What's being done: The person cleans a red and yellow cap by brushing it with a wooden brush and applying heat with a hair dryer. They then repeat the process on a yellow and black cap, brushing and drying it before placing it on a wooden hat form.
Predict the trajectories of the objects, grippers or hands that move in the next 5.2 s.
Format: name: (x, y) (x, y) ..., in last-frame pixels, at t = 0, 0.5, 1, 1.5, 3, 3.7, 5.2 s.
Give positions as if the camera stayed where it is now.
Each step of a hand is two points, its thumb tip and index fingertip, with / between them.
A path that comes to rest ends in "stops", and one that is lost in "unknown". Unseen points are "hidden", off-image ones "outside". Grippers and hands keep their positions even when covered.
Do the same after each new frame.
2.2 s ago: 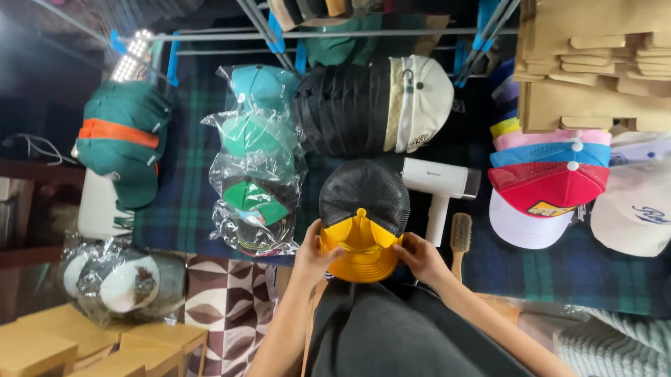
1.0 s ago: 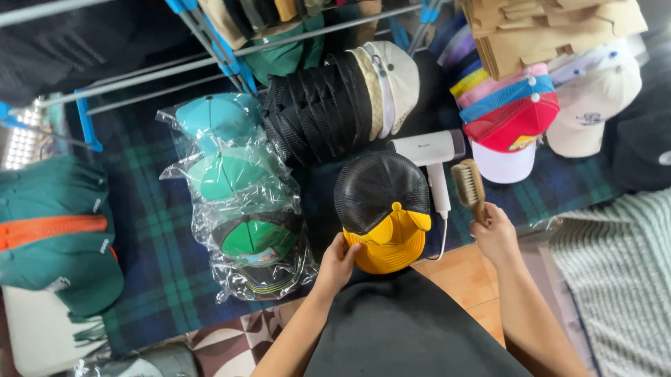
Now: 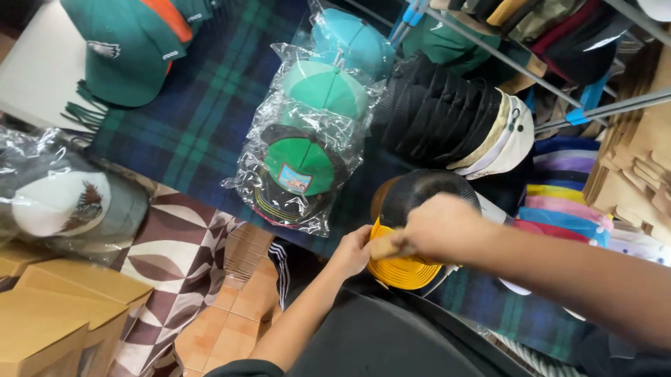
yellow and black mesh cap: (417, 228) (416, 231) (425, 226) (417, 224) (458, 237) (453, 233) (417, 234)
wooden brush: (388, 245) (384, 195) (486, 219) (448, 232) (485, 216) (437, 214) (376, 252)
left hand: (378, 240)/(383, 230) (373, 257)/(374, 247) (376, 245)/(376, 235) (380, 235)/(380, 228) (430, 203)/(435, 184) (419, 224)/(410, 204) (370, 273)/(363, 243)
right hand: (412, 245)/(427, 249) (414, 198)/(420, 197) (486, 254)/(490, 233) (455, 258)/(449, 248) (481, 243)/(473, 240) (421, 253)/(412, 230) (419, 185)/(416, 171)

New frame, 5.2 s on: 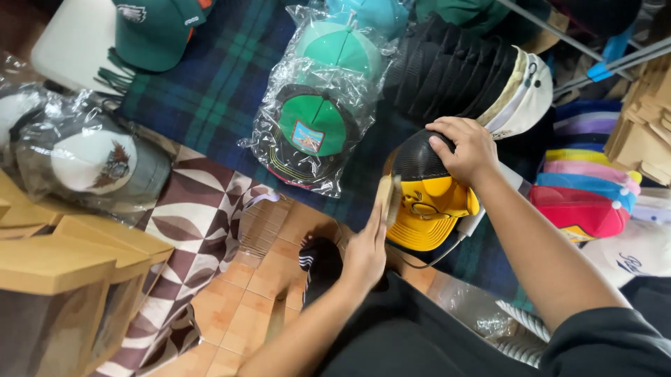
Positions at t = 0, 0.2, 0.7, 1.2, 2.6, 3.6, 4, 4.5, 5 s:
wooden brush: (388, 204) (388, 219) (434, 254) (403, 239) (391, 199) (446, 234) (461, 229) (391, 180) (428, 226)
left hand: (382, 227)/(375, 199) (387, 241)/(378, 216) (445, 281)/(437, 282) (399, 268)/(399, 262) (404, 218)/(388, 195) (449, 259)/(461, 238) (445, 247)/(452, 235) (399, 194)/(381, 175) (443, 240)/(414, 225)
right hand: (432, 139)/(429, 127) (427, 136)/(425, 126) (425, 152)/(418, 139) (427, 157)/(419, 136) (430, 154)/(421, 137) stops

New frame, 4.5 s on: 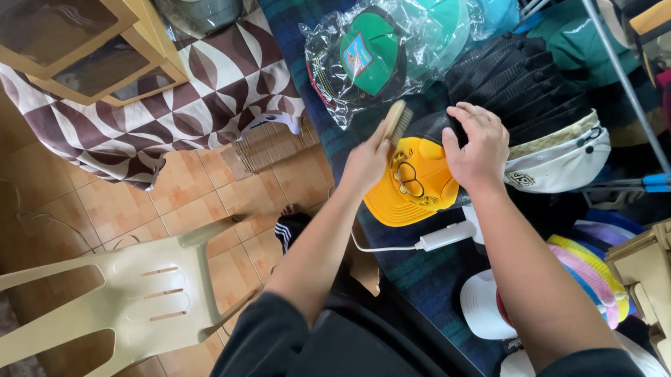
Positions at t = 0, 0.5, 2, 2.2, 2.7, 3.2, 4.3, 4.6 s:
yellow and black mesh cap: (419, 170) (421, 167) (436, 169) (432, 164) (434, 167) (428, 164) (464, 148) (481, 134)
wooden brush: (393, 128) (394, 190) (430, 136) (455, 192) (394, 140) (430, 232) (397, 130) (462, 125)
left hand: (391, 141)/(388, 120) (397, 208)/(384, 185) (418, 166)/(424, 130) (434, 224)/(450, 192) (390, 161)/(385, 136) (403, 254)/(427, 233) (380, 147)/(384, 127) (424, 138)/(452, 118)
right hand: (447, 129)/(450, 110) (447, 128)/(448, 110) (518, 122)/(486, 105) (524, 123)/(493, 106) (512, 122)/(484, 108) (502, 119)/(478, 108) (513, 128)/(492, 113) (524, 141)/(513, 125)

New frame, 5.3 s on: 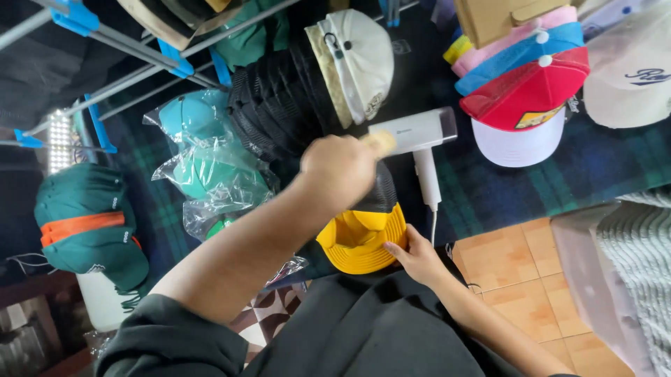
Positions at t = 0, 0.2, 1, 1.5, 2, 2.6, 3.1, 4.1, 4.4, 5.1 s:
yellow and black mesh cap: (359, 215) (357, 217) (355, 210) (355, 210) (355, 210) (348, 204) (345, 208) (326, 216) (322, 218) (341, 216)
wooden brush: (377, 145) (385, 163) (409, 230) (317, 274) (327, 199) (482, 183) (481, 193) stops
white hair dryer: (416, 138) (416, 138) (416, 138) (416, 138) (416, 138) (416, 138) (418, 132) (380, 150) (340, 141) (209, 192)
left hand: (370, 160)/(363, 168) (401, 166)/(394, 179) (392, 254)/(407, 235) (331, 300)/(315, 283) (339, 235)/(318, 213) (401, 248)/(395, 228) (317, 251)/(324, 242) (312, 231)/(300, 193) (304, 241)/(294, 204) (316, 258)/(314, 227)
right hand: (386, 244)/(392, 234) (386, 242)/(389, 237) (414, 225)/(406, 223) (431, 218)/(423, 219) (442, 225)/(422, 215) (466, 184)/(487, 159) (420, 178)/(430, 151) (419, 215)/(429, 162) (392, 199)/(386, 144) (257, 193)/(237, 179)

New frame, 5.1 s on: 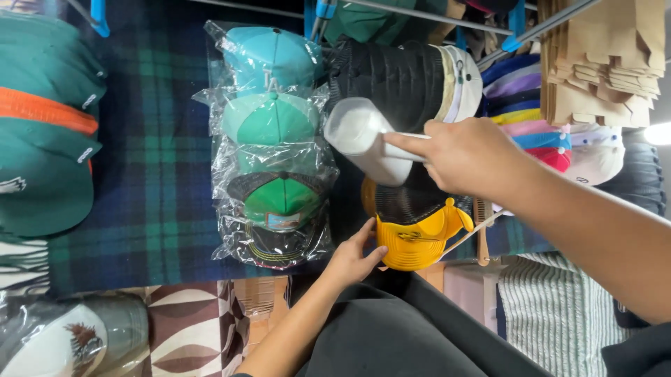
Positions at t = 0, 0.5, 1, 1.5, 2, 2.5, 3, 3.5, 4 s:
yellow and black mesh cap: (414, 215) (414, 215) (414, 215) (419, 214) (412, 207) (403, 209) (387, 207) (382, 206) (394, 205)
white hair dryer: (369, 143) (352, 158) (372, 166) (462, 122) (519, 128) (516, 173) (534, 205) (511, 224) (554, 213)
left hand: (386, 248)/(372, 218) (385, 252)/(374, 228) (382, 247)/(373, 228) (383, 246)/(375, 224) (390, 241)/(379, 222) (406, 239)/(378, 227) (396, 247)/(371, 235) (383, 239)/(371, 229) (380, 240)/(378, 237)
right hand: (430, 164)/(394, 143) (415, 170)/(378, 157) (442, 196)/(404, 175) (501, 166)/(488, 119) (522, 178)/(529, 135) (506, 210)/(510, 184) (512, 244)/(517, 214) (488, 263)/(487, 246) (511, 256)/(534, 232)

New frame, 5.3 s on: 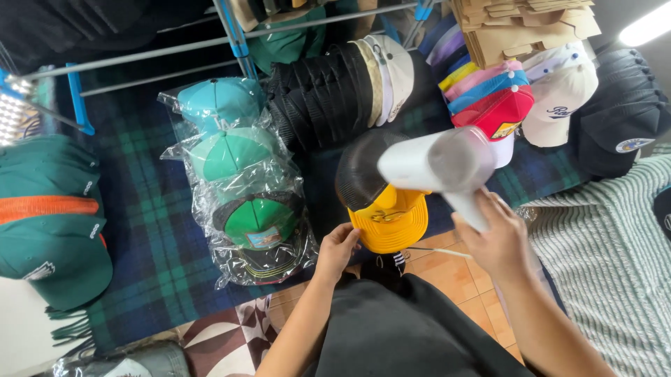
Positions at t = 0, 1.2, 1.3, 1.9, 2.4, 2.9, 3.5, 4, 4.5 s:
yellow and black mesh cap: (380, 192) (383, 181) (389, 178) (375, 181) (382, 177) (382, 189) (379, 192) (401, 185) (396, 189)
wooden brush: (472, 184) (472, 184) (472, 184) (472, 184) (472, 184) (472, 184) (469, 175) (452, 218) (427, 161)
white hair dryer: (438, 165) (465, 145) (455, 125) (468, 170) (475, 199) (457, 141) (428, 140) stops
left hand: (360, 229)/(361, 225) (426, 203)/(424, 210) (431, 199)/(431, 208) (422, 207)/(422, 212) (416, 210)/(409, 203) (379, 223)/(379, 226) (328, 206)/(327, 202) (394, 154)/(392, 140) (393, 159)/(390, 141)
right hand: (452, 216)/(464, 188) (472, 188)/(476, 165) (459, 167)/(464, 142) (477, 211)/(481, 186) (482, 248)/(481, 222) (452, 175)/(451, 168) (464, 188)/(471, 180) (464, 244)/(456, 233) (427, 189)/(426, 167)

